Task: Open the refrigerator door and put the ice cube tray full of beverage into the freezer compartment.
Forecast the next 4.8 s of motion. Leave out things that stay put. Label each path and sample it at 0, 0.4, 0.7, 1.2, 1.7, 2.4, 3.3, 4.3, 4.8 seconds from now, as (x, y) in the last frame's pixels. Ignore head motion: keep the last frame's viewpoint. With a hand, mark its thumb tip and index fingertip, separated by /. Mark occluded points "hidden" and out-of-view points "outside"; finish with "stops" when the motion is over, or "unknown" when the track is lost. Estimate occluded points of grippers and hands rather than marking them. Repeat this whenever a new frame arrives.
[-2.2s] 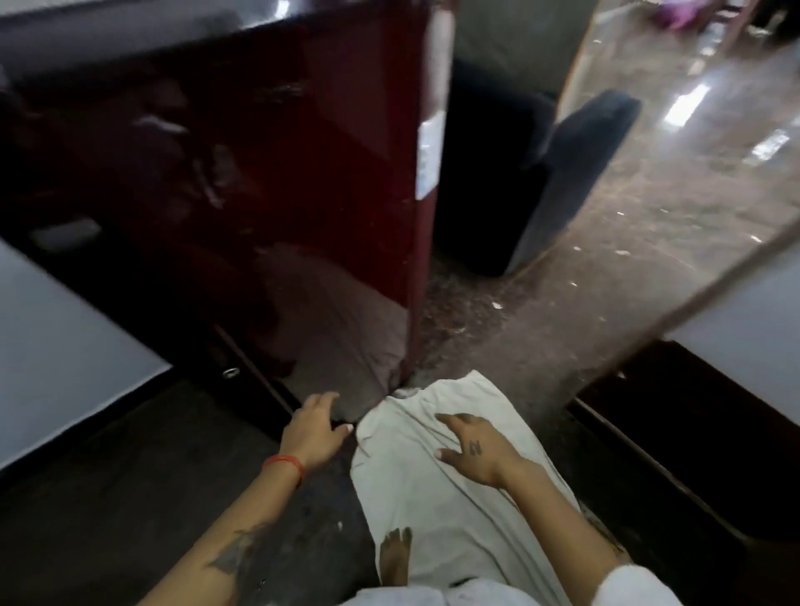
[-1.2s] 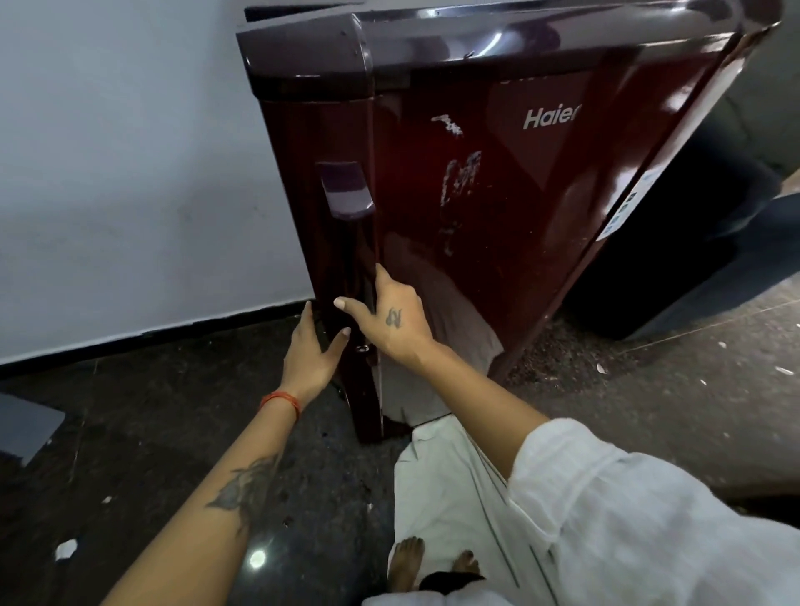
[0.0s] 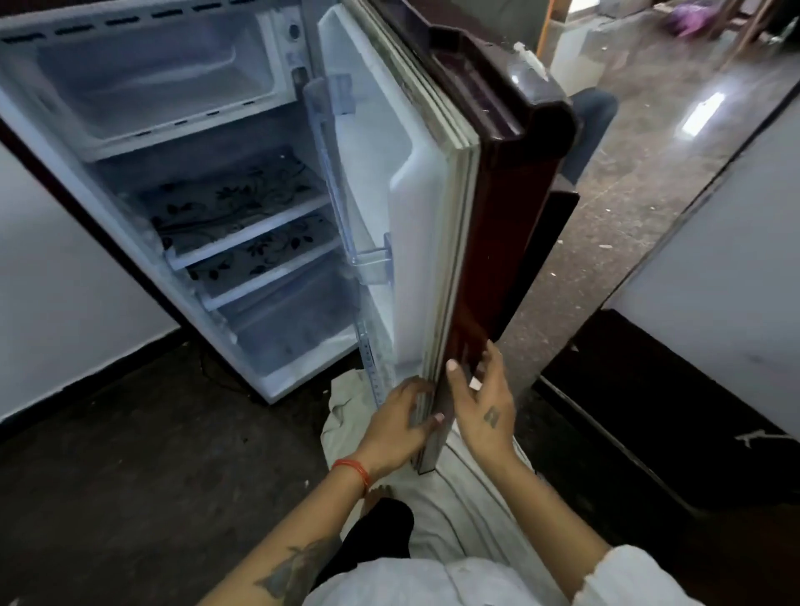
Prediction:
maroon refrigerator door: (438, 231) (466, 212) (477, 188) (485, 164) (496, 167) (475, 168) stops
white ice cube tray with orange beverage: hidden hidden hidden hidden hidden hidden hidden outside (626, 485)
left hand: (441, 412)/(436, 385) (443, 295)/(423, 254) (479, 297)/(475, 241) (510, 284)/(506, 226) (515, 267)/(517, 219) outside unknown
right hand: (450, 363)/(482, 334) (566, 312)/(590, 299) (612, 272)/(621, 273) (611, 217)/(619, 226) (597, 337)/(618, 331) outside unknown

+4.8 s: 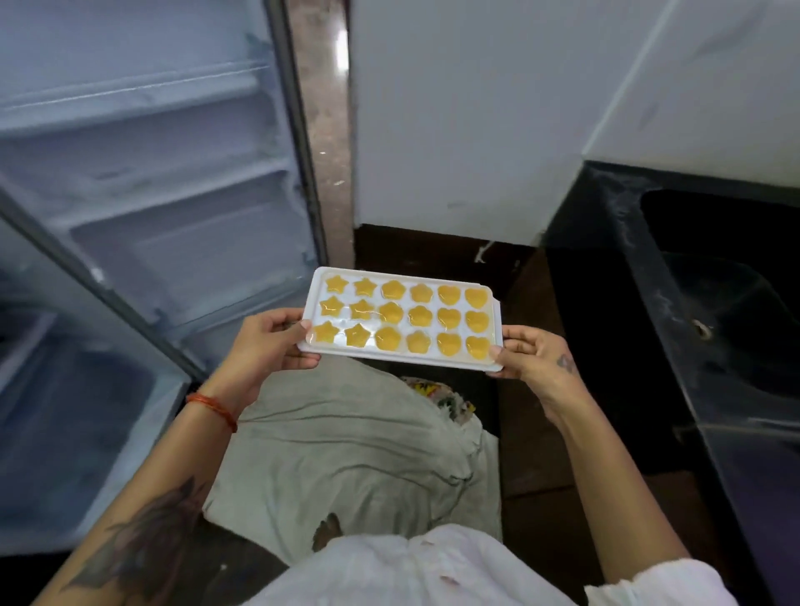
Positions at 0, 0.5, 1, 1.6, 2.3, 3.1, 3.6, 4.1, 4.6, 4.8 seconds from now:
maroon refrigerator door: (162, 175) (162, 175) (162, 175) (162, 175) (162, 175) (162, 175) (162, 175) (162, 175) (201, 113) (201, 127)
white ice cube tray with orange beverage: (402, 319) (165, 325) (0, 358) outside outside outside outside stops
left hand: (310, 322)/(318, 319) (65, 389)/(69, 373) outside outside outside outside outside (156, 195)/(101, 137) (177, 155)/(131, 81) (168, 173)/(114, 101)
right hand: (488, 350)/(491, 332) (267, 311)/(270, 295) (104, 299)/(99, 289) outside outside outside outside (185, 141)/(171, 132) (245, 91)/(238, 68) (244, 127)/(231, 92)

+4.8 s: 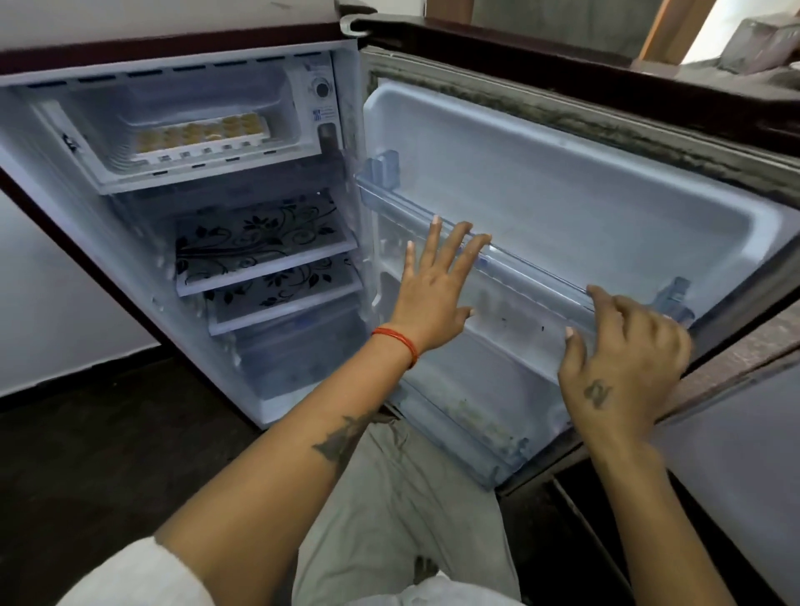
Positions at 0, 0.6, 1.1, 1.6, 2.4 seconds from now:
maroon refrigerator door: (544, 275) (386, 353) (216, 296) (220, 243) (228, 227)
left hand: (470, 307)/(483, 232) (299, 564)/(309, 467) (136, 456)/(93, 385) (94, 344)/(55, 311) (79, 288)/(56, 264)
right hand: (577, 332)/(599, 291) (230, 523)/(191, 477) (125, 429)/(128, 340) (25, 325)/(61, 274) (28, 261)/(66, 233)

